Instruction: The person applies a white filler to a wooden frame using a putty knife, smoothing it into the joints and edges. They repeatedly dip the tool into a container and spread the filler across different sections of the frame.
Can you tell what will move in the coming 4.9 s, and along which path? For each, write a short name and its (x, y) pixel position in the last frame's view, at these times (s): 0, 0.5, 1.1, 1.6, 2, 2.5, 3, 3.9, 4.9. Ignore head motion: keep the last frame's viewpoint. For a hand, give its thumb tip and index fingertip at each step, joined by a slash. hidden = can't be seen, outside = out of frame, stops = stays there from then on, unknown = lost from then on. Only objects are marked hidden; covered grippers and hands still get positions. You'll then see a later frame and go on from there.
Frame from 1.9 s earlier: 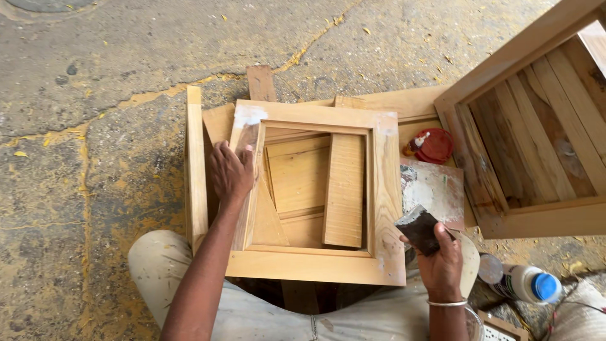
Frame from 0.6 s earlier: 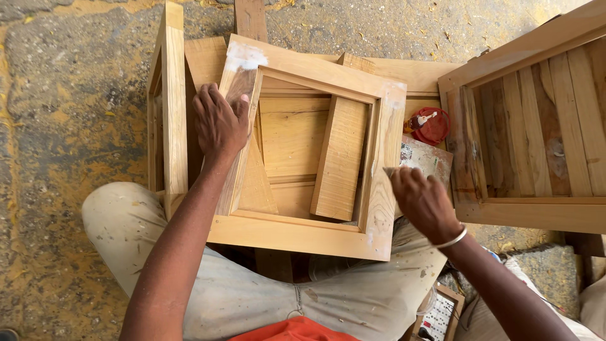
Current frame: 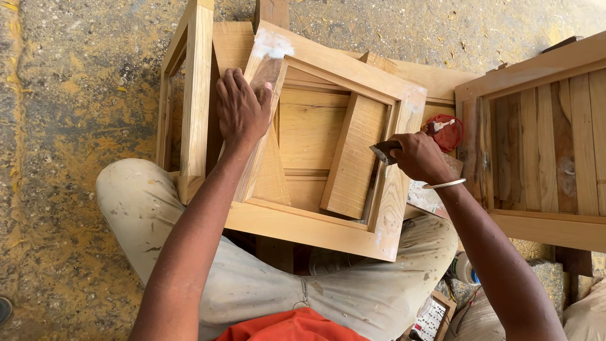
dark metal putty knife: (384, 152) (384, 154) (411, 117) (383, 94) (385, 91) (387, 91) (390, 90) (413, 72) (390, 95)
left hand: (270, 83)/(235, 68) (271, 83)/(236, 68) (272, 82)/(239, 67) (276, 76)/(242, 60) (281, 76)/(248, 60) (280, 79)/(247, 61) (280, 80)/(247, 61) (275, 80)/(242, 66) (276, 80)/(242, 64)
right hand: (396, 151)/(387, 145) (393, 152)/(388, 150) (417, 126)/(411, 116) (388, 111)/(390, 93) (382, 104)/(391, 92) (387, 101)/(393, 94) (397, 88)/(394, 100) (409, 71)/(410, 78) (409, 100)/(404, 104)

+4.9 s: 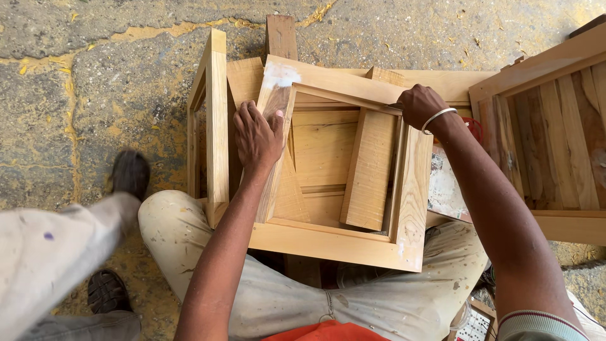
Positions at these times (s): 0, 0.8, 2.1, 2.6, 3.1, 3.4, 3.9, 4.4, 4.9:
dark metal putty knife: (395, 105) (420, 83) (332, 101) (326, 66) (340, 64) (340, 45) (341, 45) (332, 63) (318, 89)
right hand: (414, 107)/(410, 112) (422, 84)/(424, 96) (340, 96)/(332, 95) (343, 68)/(331, 55) (352, 60)/(340, 58) (347, 47)/(344, 40) (341, 52)/(333, 46) (340, 68)/(336, 59) (322, 85)/(325, 87)

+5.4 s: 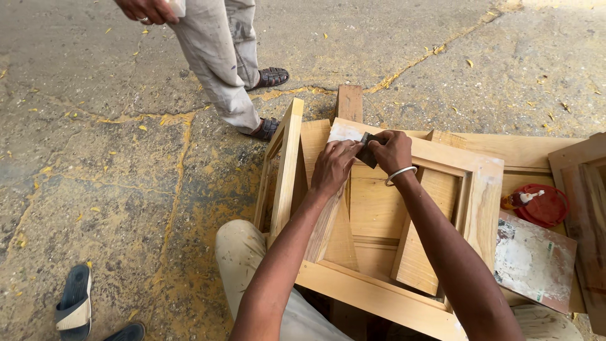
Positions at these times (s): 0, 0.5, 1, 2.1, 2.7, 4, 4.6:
dark metal putty knife: (368, 150) (378, 151) (423, 195) (395, 177) (353, 159) (352, 154) (366, 146)
left hand: (354, 160)/(361, 145) (359, 161)/(355, 153) (351, 153)/(350, 139) (331, 157)/(308, 138) (327, 164)/(302, 144) stops
right hand: (374, 144)/(376, 140) (386, 144)/(387, 142) (430, 188)/(428, 188) (396, 182)/(402, 182) (364, 173)/(351, 157) (358, 151)/(353, 157) (369, 151)/(373, 155)

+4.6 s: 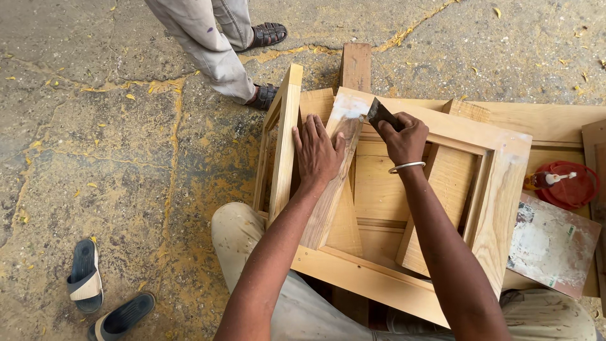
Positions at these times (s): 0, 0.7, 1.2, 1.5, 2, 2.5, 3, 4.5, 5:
dark metal putty knife: (381, 116) (374, 117) (372, 119) (370, 120) (394, 121) (378, 120) (370, 121) (374, 140) (387, 118)
right hand: (384, 122)/(388, 125) (374, 123)/(375, 124) (371, 127)/(370, 120) (371, 127)/(370, 116) (394, 131)/(392, 121) (378, 127)/(378, 118) (371, 128)/(371, 119) (375, 147)/(370, 140) (384, 127)/(383, 123)

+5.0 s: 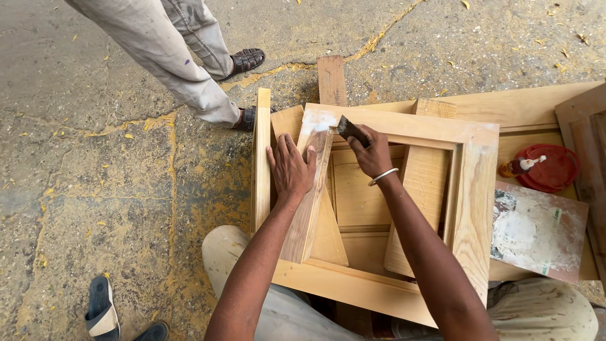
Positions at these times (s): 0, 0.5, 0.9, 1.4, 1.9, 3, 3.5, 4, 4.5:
dark metal putty knife: (351, 131) (338, 129) (339, 130) (362, 163) (416, 266) (561, 274) (503, 193) (484, 211) (513, 207)
left hand: (310, 149)/(283, 134) (309, 149)/(282, 135) (309, 149)/(281, 135) (307, 146)/(280, 131) (332, 118)/(308, 93) (255, 201)/(253, 214) (300, 195)/(272, 163) (304, 194)/(272, 161) (305, 190)/(274, 158)
right hand: (349, 140)/(349, 136) (338, 137)/(337, 130) (339, 138)/(338, 131) (359, 171)/(360, 160) (415, 269)/(415, 259) (556, 274)/(564, 264) (513, 205)/(496, 193) (507, 210)/(483, 209) (524, 213)/(509, 204)

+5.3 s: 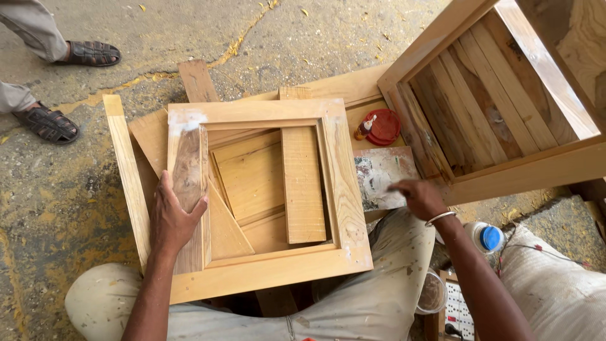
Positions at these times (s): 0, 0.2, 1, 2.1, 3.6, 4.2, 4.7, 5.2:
dark metal putty knife: (396, 189) (423, 182) (389, 239) (193, 286) (196, 277) (195, 289) (205, 299) (210, 273)
left hand: (207, 198)/(160, 170) (204, 198)/(159, 170) (213, 196)/(173, 173) (200, 205)/(142, 169) (214, 186)/(145, 150) (222, 188)/(157, 152) (221, 189)/(156, 151) (217, 190)/(153, 152)
right hand: (400, 191)/(389, 186) (416, 186)/(413, 179) (395, 239)/(388, 240) (206, 299)/(184, 293) (206, 271)/(193, 273) (201, 289)/(191, 289) (222, 297)/(209, 295) (227, 284)/(207, 280)

